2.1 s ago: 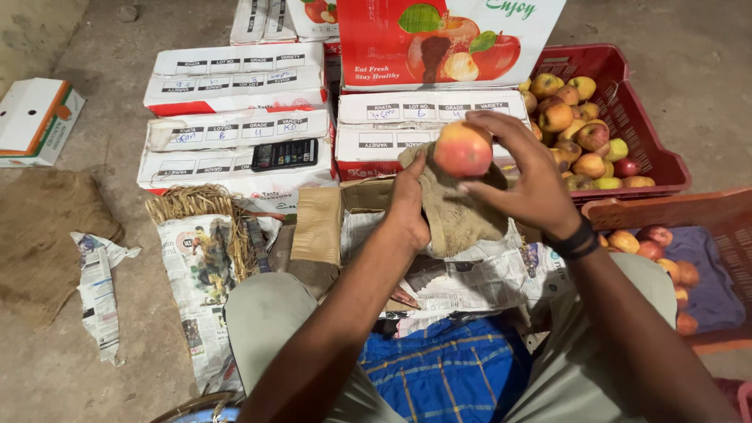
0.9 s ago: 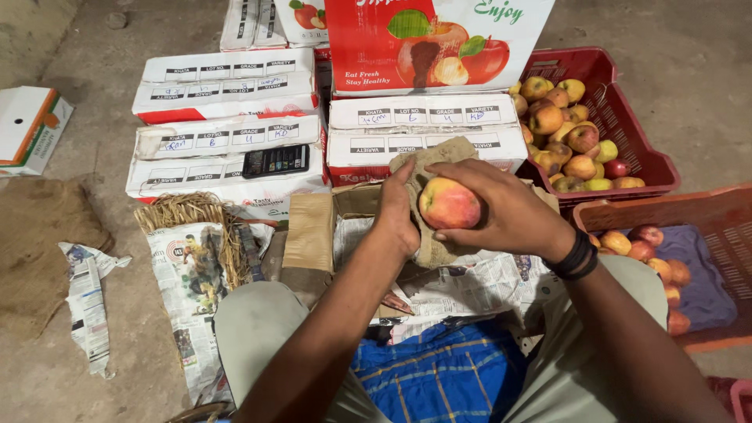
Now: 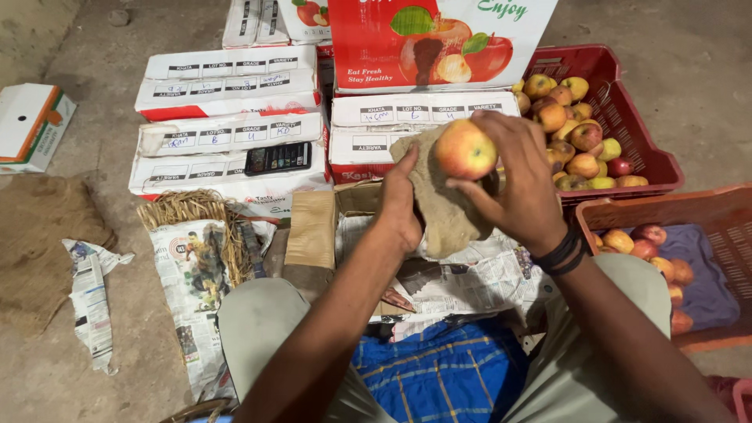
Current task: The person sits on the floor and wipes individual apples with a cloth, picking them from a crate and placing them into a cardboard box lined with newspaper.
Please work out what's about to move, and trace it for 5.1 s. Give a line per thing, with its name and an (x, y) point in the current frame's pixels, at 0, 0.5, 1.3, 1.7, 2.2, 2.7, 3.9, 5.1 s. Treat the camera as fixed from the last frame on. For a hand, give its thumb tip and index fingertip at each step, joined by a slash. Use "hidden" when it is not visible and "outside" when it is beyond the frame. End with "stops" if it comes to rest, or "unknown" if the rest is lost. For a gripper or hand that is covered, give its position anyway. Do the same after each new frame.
burlap wiping cloth: (447, 209) (448, 221) (444, 235) (453, 239) (460, 232) (448, 220) (423, 171) (437, 157)
red and yellow apple: (465, 150) (452, 167) (454, 196) (455, 197) (458, 187) (465, 174) (448, 188) (450, 196)
left hand: (413, 145)/(446, 152) (413, 152)/(446, 156) (420, 164)/(458, 176) (420, 168)/(454, 176) (426, 175)/(458, 181) (429, 159)/(437, 164) (400, 148)/(432, 152) (413, 147)/(439, 156)
right hand: (445, 192)/(469, 124) (434, 210)/(445, 141) (443, 230)/(440, 156) (448, 228)/(450, 155) (468, 218)/(450, 157) (462, 199)/(468, 136) (457, 215)/(455, 146) (447, 223)/(450, 155)

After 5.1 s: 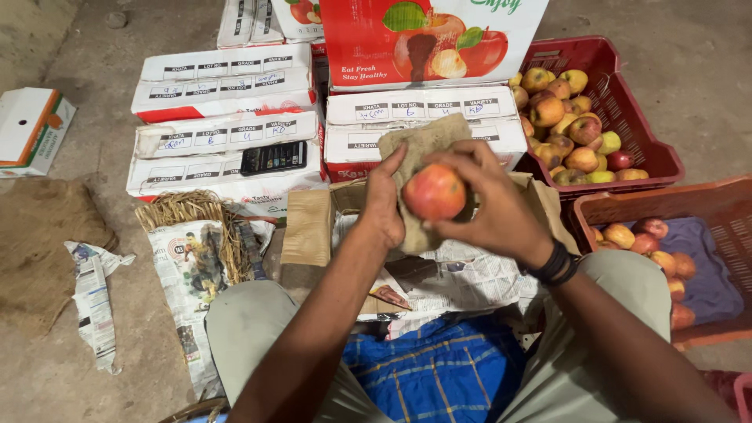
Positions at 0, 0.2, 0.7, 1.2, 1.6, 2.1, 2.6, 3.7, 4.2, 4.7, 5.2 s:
burlap wiping cloth: (425, 153) (431, 210) (442, 217) (439, 153) (434, 209) (438, 215) (441, 213) (452, 219) (446, 212) (447, 232) (440, 213)
red and yellow apple: (435, 193) (439, 164) (447, 165) (441, 199) (450, 161) (446, 161) (447, 151) (454, 157) (453, 147) (443, 184) (460, 176)
left hand: (400, 143)/(428, 152) (403, 140)/(438, 151) (412, 148)/(447, 158) (411, 150)/(442, 170) (402, 147)/(433, 157) (410, 150)/(431, 165) (413, 146)/(452, 153) (420, 151)/(454, 165) (413, 146)/(452, 154) (417, 150)/(452, 163) (409, 143)/(444, 148)
right hand: (432, 220)/(434, 151) (441, 200)/(440, 143) (439, 202)/(450, 131) (443, 236)/(436, 161) (438, 200)/(457, 130) (448, 203)/(433, 132) (441, 192)/(440, 131) (454, 201)/(450, 130) (442, 189)/(451, 122) (442, 225)/(443, 152) (469, 209)/(477, 139)

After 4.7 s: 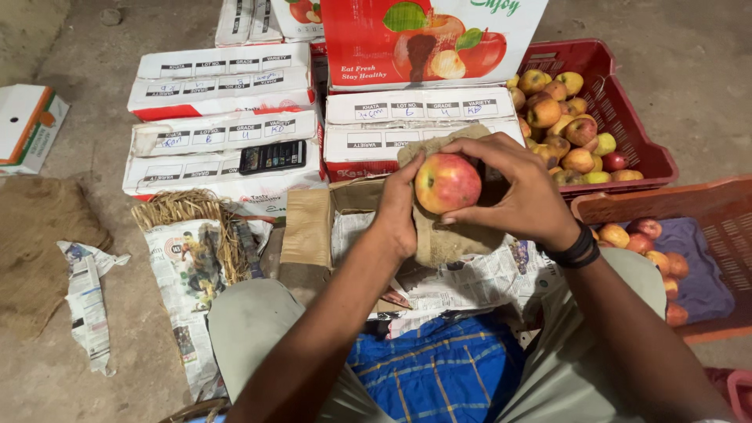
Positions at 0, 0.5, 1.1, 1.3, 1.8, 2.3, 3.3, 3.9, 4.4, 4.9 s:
burlap wiping cloth: (450, 233) (443, 213) (448, 222) (448, 200) (437, 154) (417, 210) (448, 218) (450, 215) (447, 231) (450, 220)
red and yellow apple: (448, 184) (464, 176) (455, 175) (474, 149) (433, 206) (434, 176) (455, 149) (452, 152) (449, 190) (459, 169)
left hand: (420, 151)/(455, 165) (413, 144)/(447, 150) (424, 143)/(456, 154) (432, 143)/(457, 149) (407, 142)/(437, 158) (395, 148)/(431, 153) (416, 151)/(457, 158) (414, 148)/(454, 158) (414, 153)/(448, 166) (417, 151)/(438, 170)
right hand: (447, 225)/(449, 153) (473, 209)/(482, 140) (456, 211)/(455, 133) (467, 186)/(473, 116) (443, 240)/(434, 172) (434, 221)/(438, 151) (442, 184)/(455, 124) (453, 197)/(454, 134) (457, 224)/(440, 162) (457, 201)/(462, 140)

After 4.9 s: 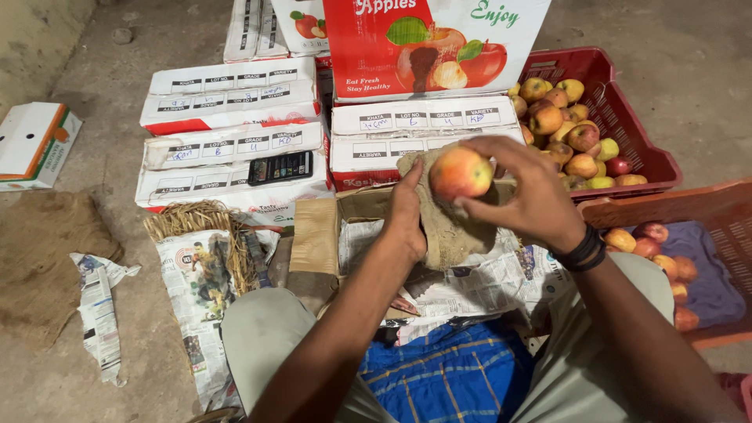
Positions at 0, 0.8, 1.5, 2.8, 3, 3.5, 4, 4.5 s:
burlap wiping cloth: (452, 226) (434, 165) (445, 193) (408, 171) (409, 172) (391, 161) (386, 157) (388, 156)
red and yellow apple: (461, 175) (450, 210) (522, 186) hidden hidden hidden hidden hidden
newspaper sheet with straw padding: (357, 240) (357, 240) (357, 240) (357, 240) (357, 240) (357, 240) (357, 240) (464, 219)
left hand: (420, 158)/(441, 177) (401, 154)/(415, 169) (405, 151)/(442, 157) (361, 141)/(397, 136) (361, 141)/(396, 139) (340, 135)/(370, 128) (333, 128)/(365, 121) (337, 130)/(369, 122)
right hand: (459, 206)/(463, 147) (464, 239)/(443, 178) (533, 210)/(523, 164) (480, 274)/(466, 266) (444, 275)/(432, 266) (352, 254)/(349, 238) (411, 252)/(427, 234) (417, 257)/(424, 226)

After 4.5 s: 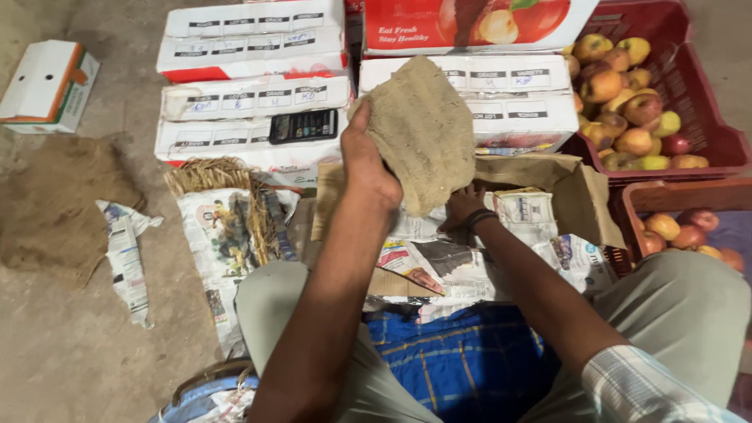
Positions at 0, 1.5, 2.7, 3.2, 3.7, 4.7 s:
burlap wiping cloth: (421, 133) (344, 115) (287, 90) (305, 93) (349, 87) (435, 128)
yellow apple: hidden hidden (368, 195) (368, 195) (403, 174) (519, 106)
newspaper sheet with straw padding: (505, 215) (437, 221) (199, 198) (193, 261) stops
left hand: (365, 99)/(402, 90) (276, 96)/(315, 71) (182, 86)/(222, 49) (195, 80)/(236, 37) (265, 75)/(313, 46) (395, 103)/(428, 98)
right hand: (440, 232)/(450, 199) (471, 233)/(468, 209) (335, 210)/(331, 197) (390, 160)/(376, 159) (397, 209)/(390, 196) (504, 152)/(536, 74)

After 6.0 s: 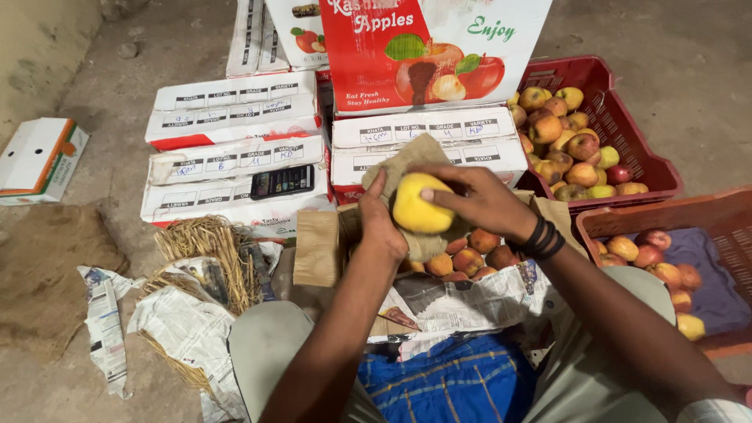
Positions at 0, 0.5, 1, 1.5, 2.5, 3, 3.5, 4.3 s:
burlap wiping cloth: (411, 165) (405, 210) (420, 219) (406, 171) (418, 229) (427, 227) (428, 226) (419, 228)
yellow apple: (423, 203) (420, 175) (423, 179) (425, 208) (425, 193) (414, 184) (436, 184) (422, 187)
left hand: (381, 172)/(408, 170) (374, 163)/(395, 159) (377, 167)/(409, 166) (374, 176)/(409, 177) (369, 180)/(401, 171) (373, 180)/(410, 172) (383, 176)/(423, 175) (368, 168)/(406, 167)
right hand: (424, 208)/(418, 165) (426, 199)/(425, 144) (437, 180)/(429, 148) (428, 178)/(426, 189) (421, 207)/(417, 165) (417, 215)/(413, 150) (427, 212)/(430, 153) (427, 197)/(426, 168)

